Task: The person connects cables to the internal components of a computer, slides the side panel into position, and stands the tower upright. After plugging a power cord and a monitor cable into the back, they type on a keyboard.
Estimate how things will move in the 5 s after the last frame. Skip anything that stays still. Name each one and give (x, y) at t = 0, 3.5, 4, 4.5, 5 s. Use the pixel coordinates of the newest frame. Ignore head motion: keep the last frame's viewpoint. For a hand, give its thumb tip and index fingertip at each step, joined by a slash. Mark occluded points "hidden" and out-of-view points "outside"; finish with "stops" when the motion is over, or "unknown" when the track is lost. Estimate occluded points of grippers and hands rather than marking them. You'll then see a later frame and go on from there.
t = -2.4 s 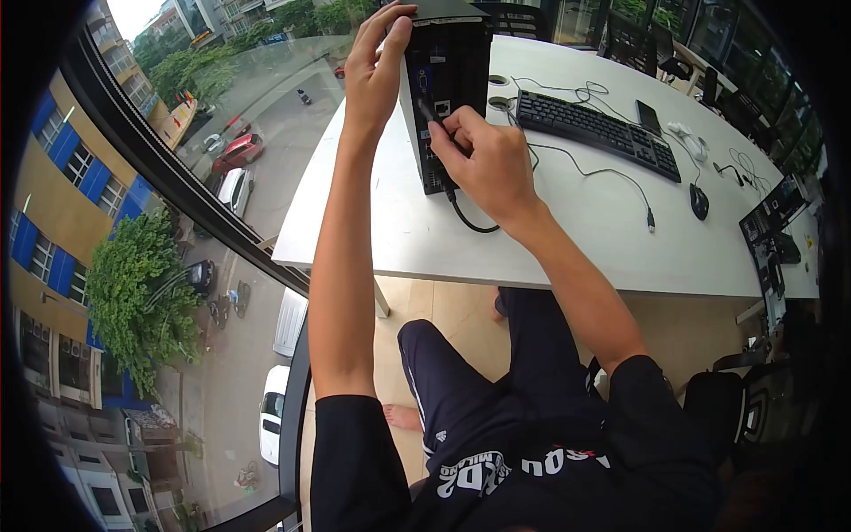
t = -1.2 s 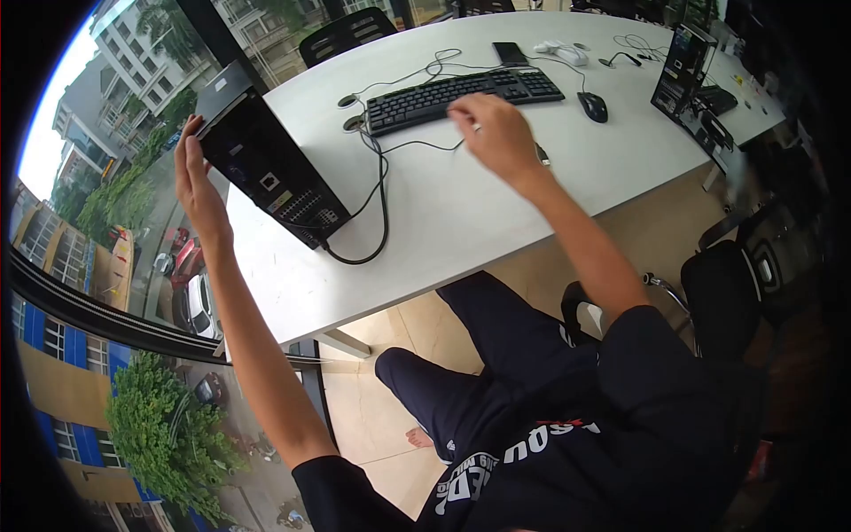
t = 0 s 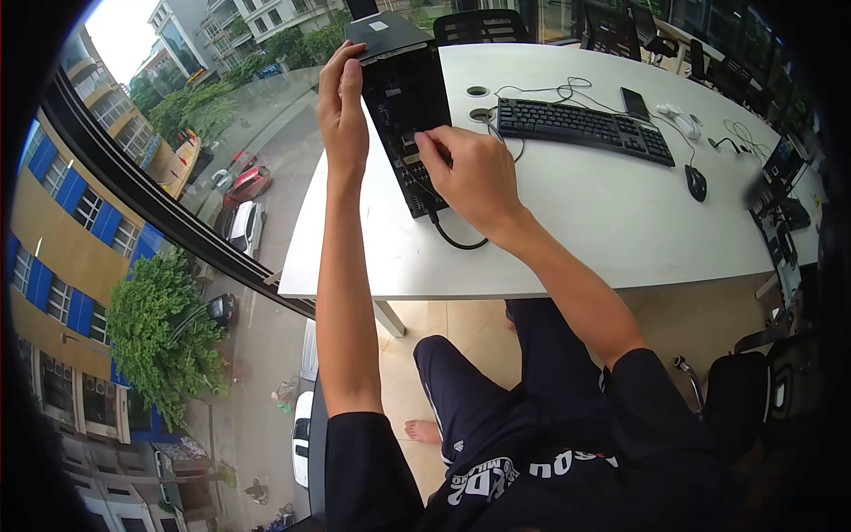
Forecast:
thin black USB cable: (516, 154) hidden hidden (495, 209) (466, 217)

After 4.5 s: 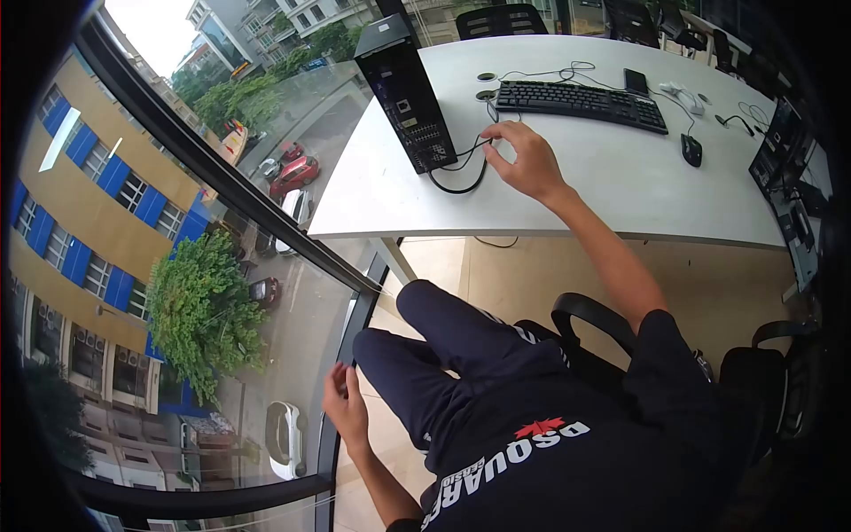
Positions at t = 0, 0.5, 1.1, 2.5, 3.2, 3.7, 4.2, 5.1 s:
thin black USB cable: (465, 153) (530, 134) stops
black monitor cable: hidden (437, 140) (437, 140) (437, 140) (437, 140) (437, 140) (437, 140) (493, 113)
left hand: (349, 370)/(342, 363) (385, 71)/(349, 64) (407, 24)/(383, 31) (362, 30)/(368, 24) (397, 73)/(406, 77) (367, 92)/(385, 91) (374, 82)/(393, 82) (343, 111)/(353, 127)
right hand: (488, 147)/(487, 138) (475, 146)/(478, 134) (488, 173)/(491, 160) (488, 168)/(484, 154) (486, 179)/(481, 140) (487, 162)/(483, 118) (439, 128)/(448, 89) (473, 117)/(460, 97)

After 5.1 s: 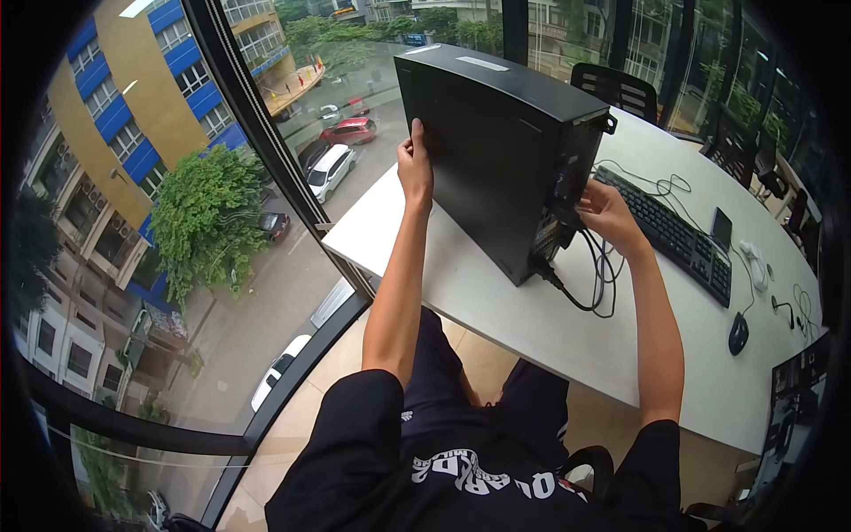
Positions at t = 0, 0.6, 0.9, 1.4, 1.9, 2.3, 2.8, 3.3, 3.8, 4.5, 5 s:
black Dell computer tower: (499, 160) (505, 159) (488, 160) (488, 153) (490, 133) (479, 138) (481, 149) (494, 172) (547, 190) (555, 166) (533, 129)
black monitor cable: (594, 246) (620, 254) (620, 254) (620, 254) (620, 254) (620, 254) (620, 254) hidden hidden hidden hidden
left hand: (417, 123)/(421, 142) (405, 120)/(433, 128) (415, 122)/(433, 123) (415, 128)/(432, 128) (407, 133)/(426, 128) (388, 161)/(402, 146) (391, 223)/(404, 223) (472, 272)/(457, 265) (489, 307)/(462, 255) (503, 285)/(484, 208) (532, 217)/(515, 166)
right hand: (563, 218)/(557, 178) (609, 315)/(609, 293) (565, 336)/(612, 301) (495, 279)/(564, 237) (509, 236)/(579, 211) (526, 197)/(582, 177) (544, 185)/(557, 145) (563, 174)/(563, 157) (547, 278)/(549, 253) (514, 283)/(531, 234) (533, 207)/(549, 173)

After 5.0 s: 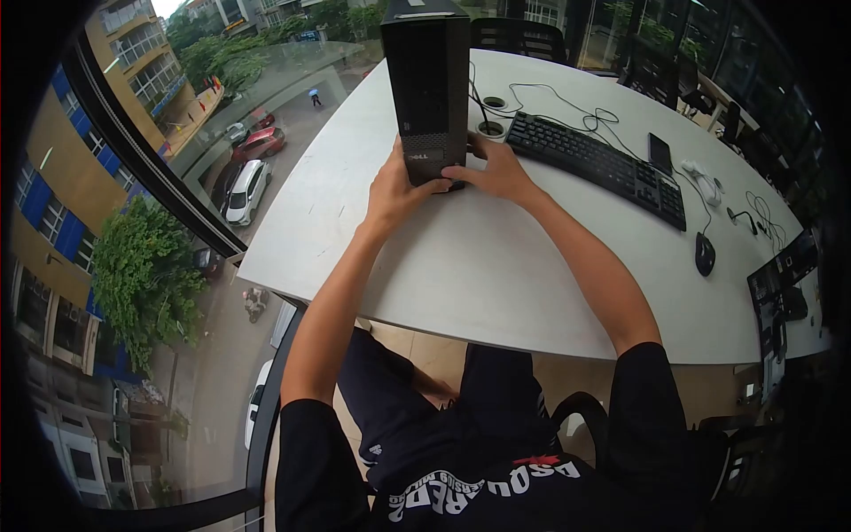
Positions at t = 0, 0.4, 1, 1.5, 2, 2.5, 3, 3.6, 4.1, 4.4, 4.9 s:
black keyboard: (600, 165) (599, 165) (582, 203) (586, 214) (578, 209) stops
left hand: (448, 187)/(417, 136) (446, 185)/(416, 143) (417, 172)/(382, 142) (544, 245)/(548, 210) (525, 244)/(531, 205) (516, 221)/(518, 185) (514, 211)/(513, 181) (515, 212)/(516, 197) (520, 221)/(521, 200) (523, 224)/(527, 200) (530, 232)/(533, 203)
right hand: (447, 176)/(457, 135) (571, 182)/(591, 157) (575, 236)/(592, 213) (562, 252)/(580, 216) (558, 248)/(574, 196) (571, 242)/(592, 184) (570, 243)/(587, 186) (567, 243)/(575, 202) (562, 245)/(572, 209) stops

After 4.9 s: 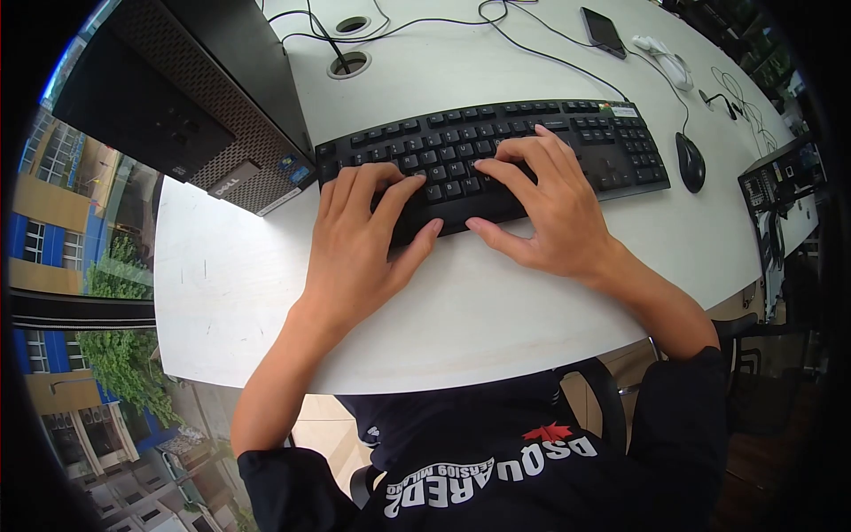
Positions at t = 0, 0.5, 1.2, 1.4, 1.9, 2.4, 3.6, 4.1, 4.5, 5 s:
left hand: (426, 225)/(417, 181) (420, 221)/(411, 183) (396, 202)/(384, 164) (393, 202)/(383, 166) (404, 211)/(397, 181) (420, 216)/(412, 177) (393, 199)/(375, 156) (416, 205)/(393, 171) (432, 209)/(420, 160) (449, 211)/(434, 156)
right hand: (480, 224)/(488, 170) (482, 223)/(488, 171) (491, 213)/(496, 129) (490, 213)/(493, 133) (477, 220)/(486, 168) (469, 226)/(476, 171) (493, 195)/(503, 114) (477, 209)/(490, 149) (468, 228)/(466, 153) (495, 190)/(519, 101)

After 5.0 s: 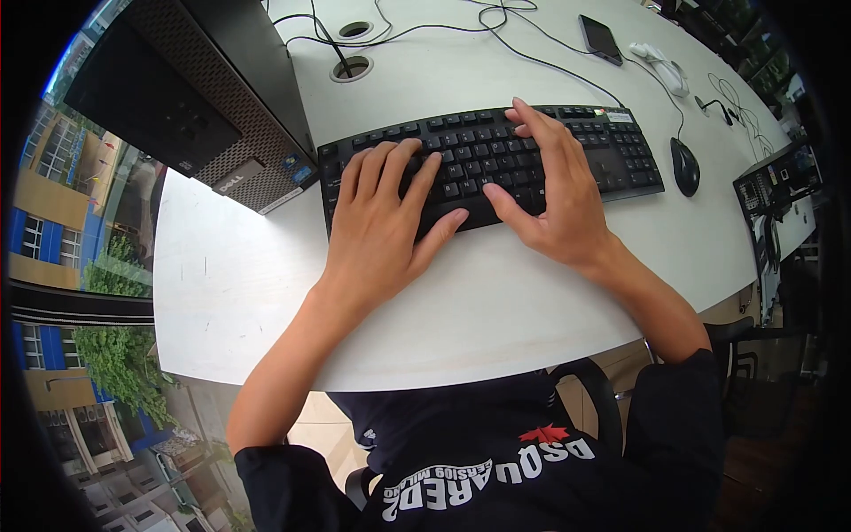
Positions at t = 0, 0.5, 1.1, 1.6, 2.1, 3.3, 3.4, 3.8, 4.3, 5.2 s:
left hand: (447, 211)/(433, 158) (402, 195)/(390, 166) (392, 190)/(386, 165) (405, 197)/(390, 166) (423, 202)/(403, 167) (393, 189)/(364, 143) (398, 191)/(370, 147) (413, 194)/(380, 156) (423, 196)/(402, 147) (438, 186)/(430, 147)
right hand: (492, 192)/(516, 105) (492, 194)/(508, 111) (486, 203)/(498, 122) (476, 206)/(490, 151) (467, 219)/(474, 156) (483, 190)/(500, 114) (482, 190)/(497, 120) (477, 189)/(494, 141) (469, 190)/(479, 135) (460, 191)/(458, 146)

